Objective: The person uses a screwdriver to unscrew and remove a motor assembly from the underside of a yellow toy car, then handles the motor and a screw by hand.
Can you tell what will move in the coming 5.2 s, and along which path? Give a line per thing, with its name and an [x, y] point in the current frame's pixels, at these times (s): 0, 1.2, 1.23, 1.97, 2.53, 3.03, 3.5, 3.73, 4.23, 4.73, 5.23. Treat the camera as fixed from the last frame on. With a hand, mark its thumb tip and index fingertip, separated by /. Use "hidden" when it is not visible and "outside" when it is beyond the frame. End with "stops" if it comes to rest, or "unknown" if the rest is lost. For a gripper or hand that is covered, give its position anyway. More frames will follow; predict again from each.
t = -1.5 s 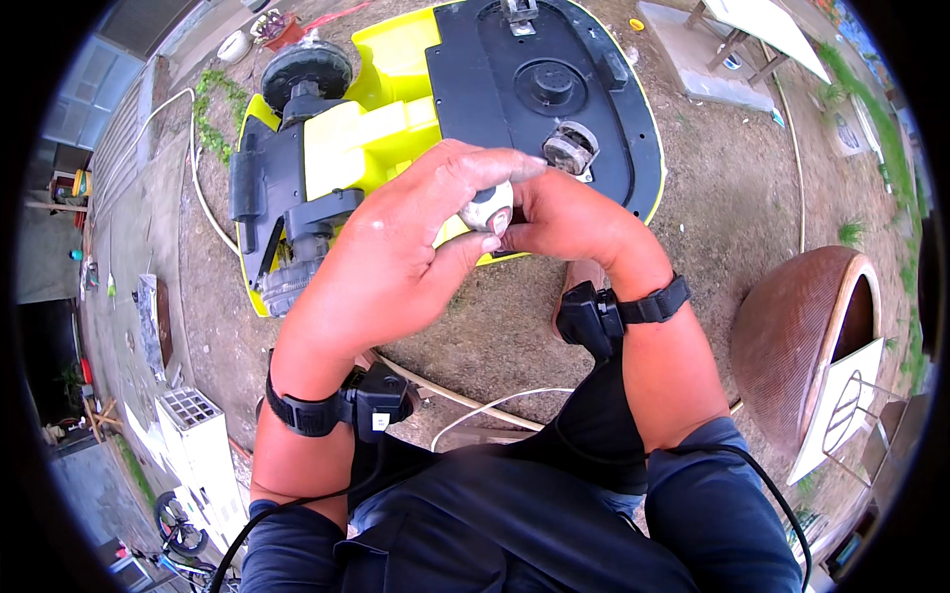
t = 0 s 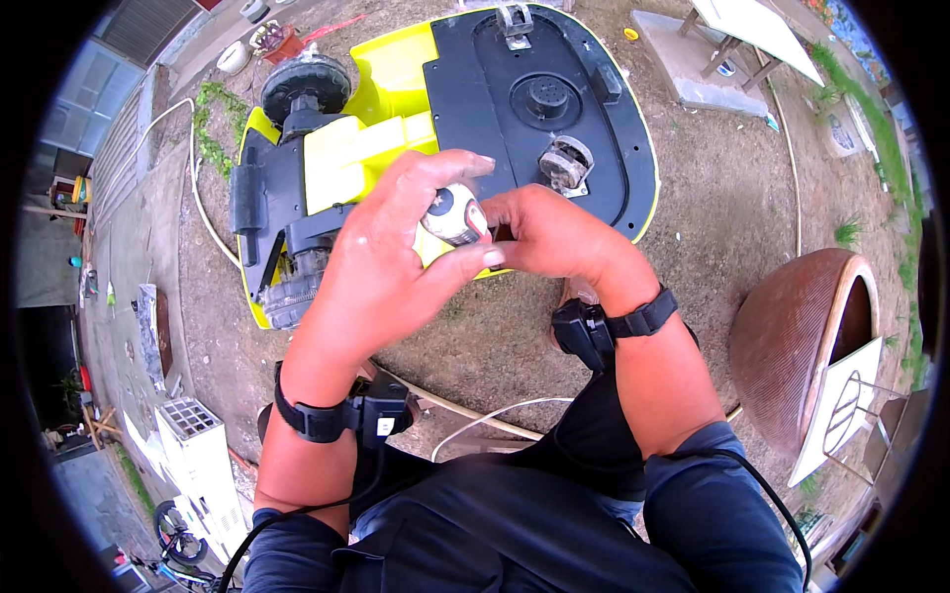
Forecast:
stars-and-stripes screwdriver: [459, 218] [436, 213] [438, 213] [432, 210] [433, 207] [432, 208] [433, 215] [460, 228] [463, 222] [457, 208] [443, 211]
left hand: [475, 244]/[469, 175] [449, 237]/[437, 157] [448, 237]/[437, 157] [442, 232]/[431, 151] [440, 229]/[432, 151] [439, 229]/[432, 149] [452, 232]/[437, 156] [467, 261]/[471, 161] [492, 270]/[473, 186] [481, 239]/[445, 169] [466, 239]/[462, 161]
right hand: [476, 267]/[468, 244] [570, 174]/[577, 141] [571, 176]/[579, 142] [572, 191]/[591, 159] [580, 183]/[580, 150] [564, 179]/[565, 140] [582, 174]/[596, 151] [522, 201]/[533, 172] [480, 267]/[469, 233] [475, 269]/[464, 228] [480, 266]/[461, 233]

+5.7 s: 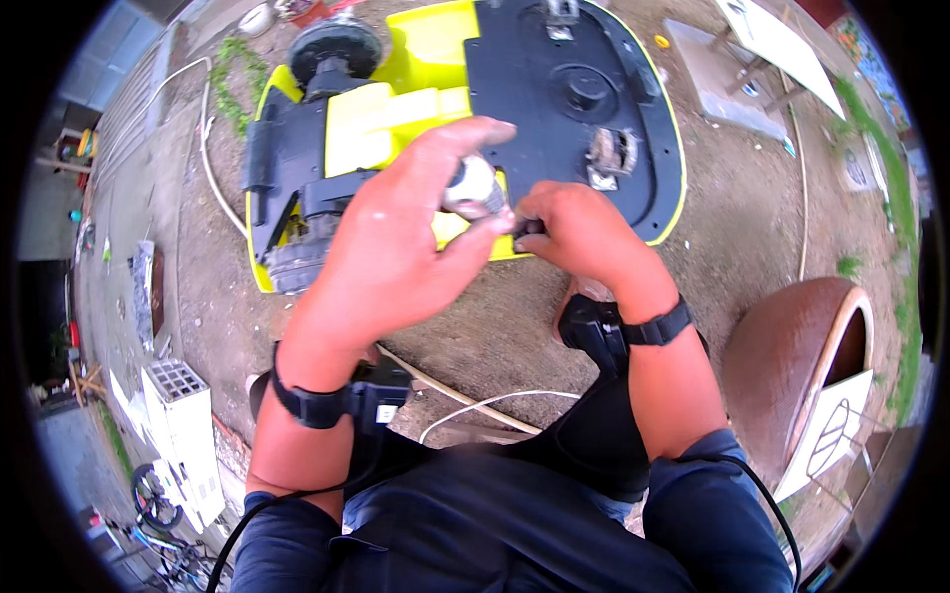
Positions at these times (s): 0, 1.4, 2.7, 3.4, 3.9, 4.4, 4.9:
stars-and-stripes screwdriver: [477, 190] [266, 201] [198, 272] [196, 275] [194, 275] [193, 276] [188, 286]
left hand: [498, 217]/[492, 128] [225, 203]/[208, 199] [167, 306]/[183, 295] [167, 306]/[183, 295] [167, 310]/[182, 299] [166, 310]/[181, 302] [167, 322]/[182, 313]
right hand: [529, 244]/[525, 224] [537, 234]/[544, 227] [426, 337]/[419, 332] [428, 333]/[421, 327] [433, 329]/[424, 325] [432, 325]/[419, 323] [424, 329]/[423, 326]

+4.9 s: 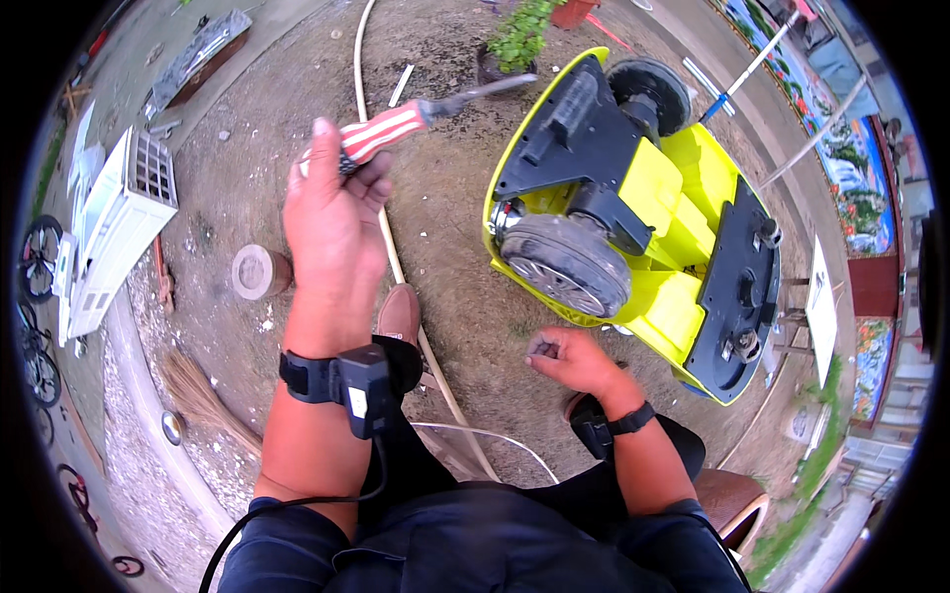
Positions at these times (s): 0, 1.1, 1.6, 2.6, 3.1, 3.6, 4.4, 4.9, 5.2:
stars-and-stripes screwdriver: [401, 122] [303, 113] [305, 109] [336, 102] [375, 127] [404, 165] [408, 151] [420, 151] [417, 143]
left hand: [318, 126]/[340, 136] [252, 138]/[274, 141] [255, 136]/[279, 132] [275, 125]/[299, 121] [344, 123]/[339, 124] [404, 147]/[381, 140] [362, 116]/[356, 127] [362, 113]/[362, 126] [354, 106]/[357, 119]
right hand: [532, 357]/[532, 353] [432, 239]/[427, 226] [542, 187]/[514, 182] [609, 195]/[603, 165] [660, 364]/[670, 344] [664, 365]/[675, 346] [655, 363]/[666, 343] [611, 336]/[649, 288] [568, 309]/[611, 252]

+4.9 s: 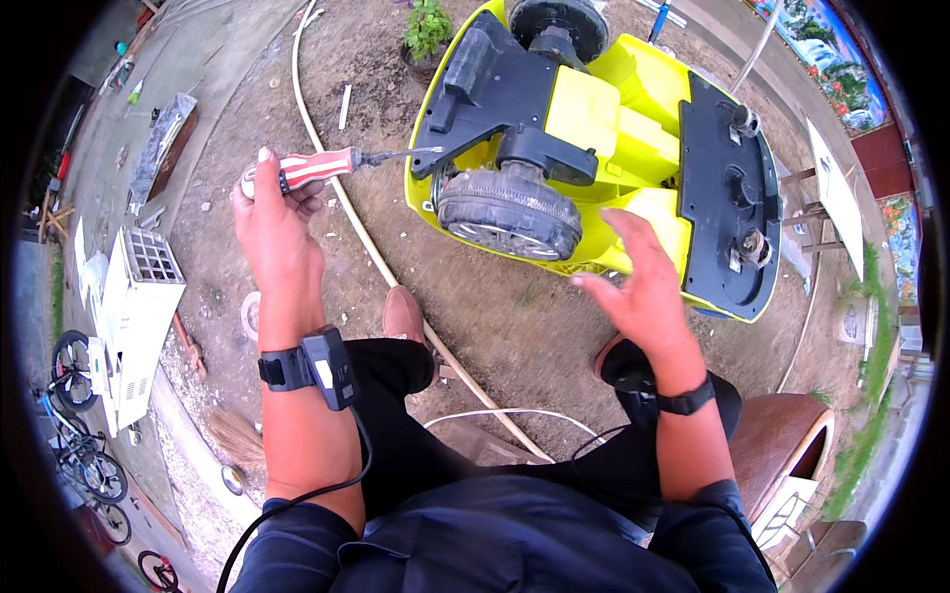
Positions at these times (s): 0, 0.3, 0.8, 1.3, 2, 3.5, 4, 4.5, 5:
stars-and-stripes screwdriver: [327, 163] [322, 158] [322, 155] [323, 153] [625, 158] [778, 300] [780, 283] [780, 273] [764, 269]
right hand: [582, 278]/[606, 214] [529, 263]/[558, 190] [533, 266]/[560, 196] [537, 268]/[560, 198] [759, 284]/[778, 271] [735, 290]/[755, 268] [733, 288]/[752, 267] [751, 286]/[772, 273] [734, 273]/[741, 266]

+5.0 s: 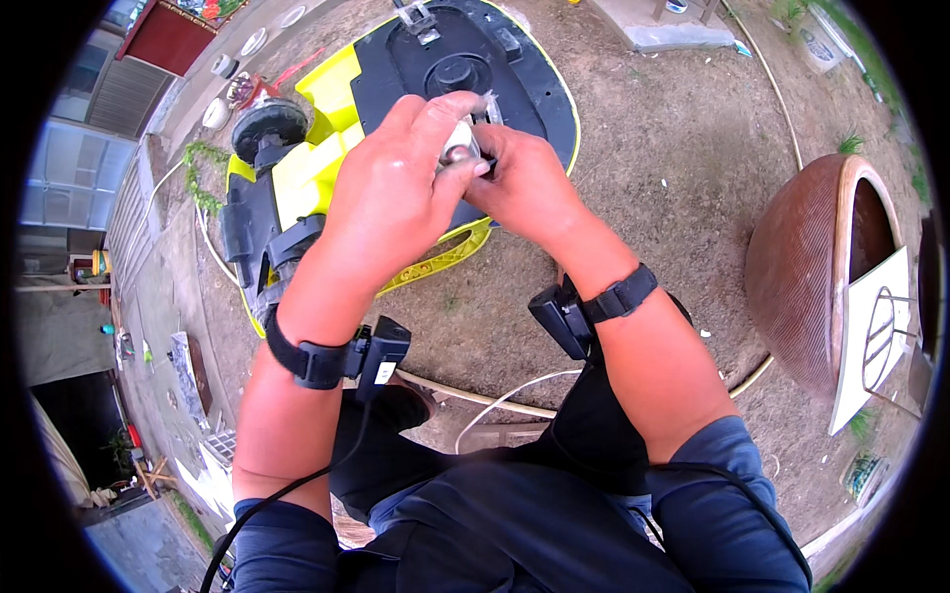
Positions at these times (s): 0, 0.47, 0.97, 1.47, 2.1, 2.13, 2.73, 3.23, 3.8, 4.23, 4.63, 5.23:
stars-and-stripes screwdriver: [462, 145] [449, 144] [464, 146] [447, 138] [443, 139] [444, 142] [438, 141] [446, 140] [441, 139] [436, 139] [443, 135] [422, 143]
left hand: [464, 168]/[468, 110] [449, 168]/[450, 115] [474, 167]/[484, 115] [447, 163]/[452, 111] [459, 164]/[457, 115] [469, 167]/[466, 116] [436, 158]/[435, 122] [470, 163]/[460, 117] [437, 160]/[435, 112] [433, 157]/[435, 111] [436, 157]/[435, 109] [422, 137]/[401, 97]
right hand: [452, 179]/[467, 158] [446, 182]/[464, 166] [451, 178]/[470, 167] [450, 181]/[468, 165] [452, 186]/[466, 159] [452, 185]/[465, 158] [445, 178]/[461, 151] [447, 183]/[458, 146] [452, 180]/[459, 143] [457, 176]/[458, 144] [488, 146]/[472, 121] [511, 130]/[499, 104]

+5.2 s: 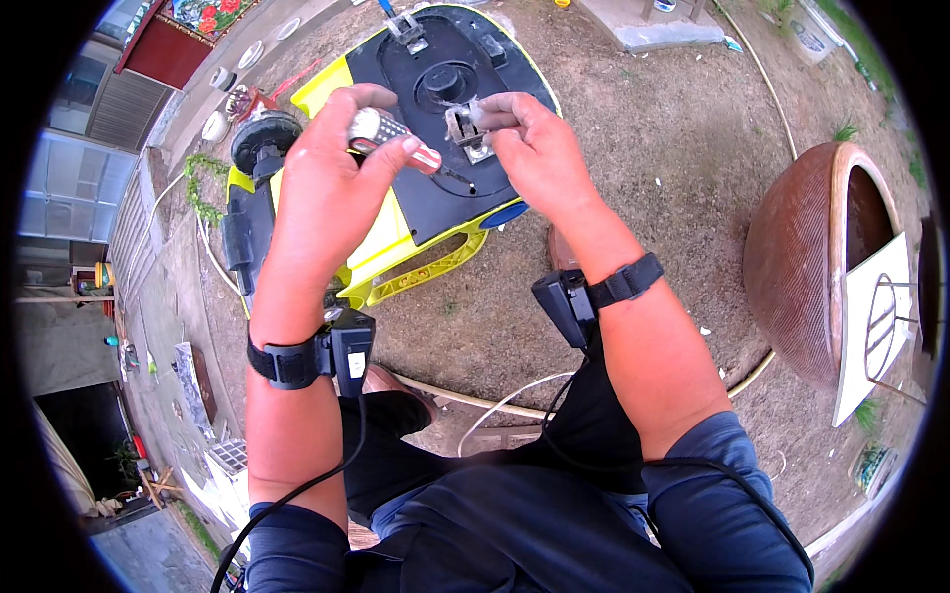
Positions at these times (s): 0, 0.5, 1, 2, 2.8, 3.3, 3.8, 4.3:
stars-and-stripes screwdriver: [407, 150] [362, 109] [472, 130] [539, 136] [535, 124] [534, 121] [531, 121] [533, 131]
small screw: hidden [493, 129] [562, 96] [565, 106] hidden hidden hidden hidden
left hand: [406, 144]/[385, 107] [317, 84]/[293, 68] [477, 122]/[449, 83] [535, 150]/[558, 119] [545, 144]/[534, 103] [537, 135]/[539, 95] [553, 139]/[519, 106] [547, 149]/[555, 106]
right hand: [495, 134]/[483, 109] [495, 119]/[485, 131] [583, 96]/[568, 100] [582, 100]/[571, 106] [563, 128]/[555, 144] [564, 120]/[562, 134] [550, 137]/[545, 115] [512, 164]/[531, 139]

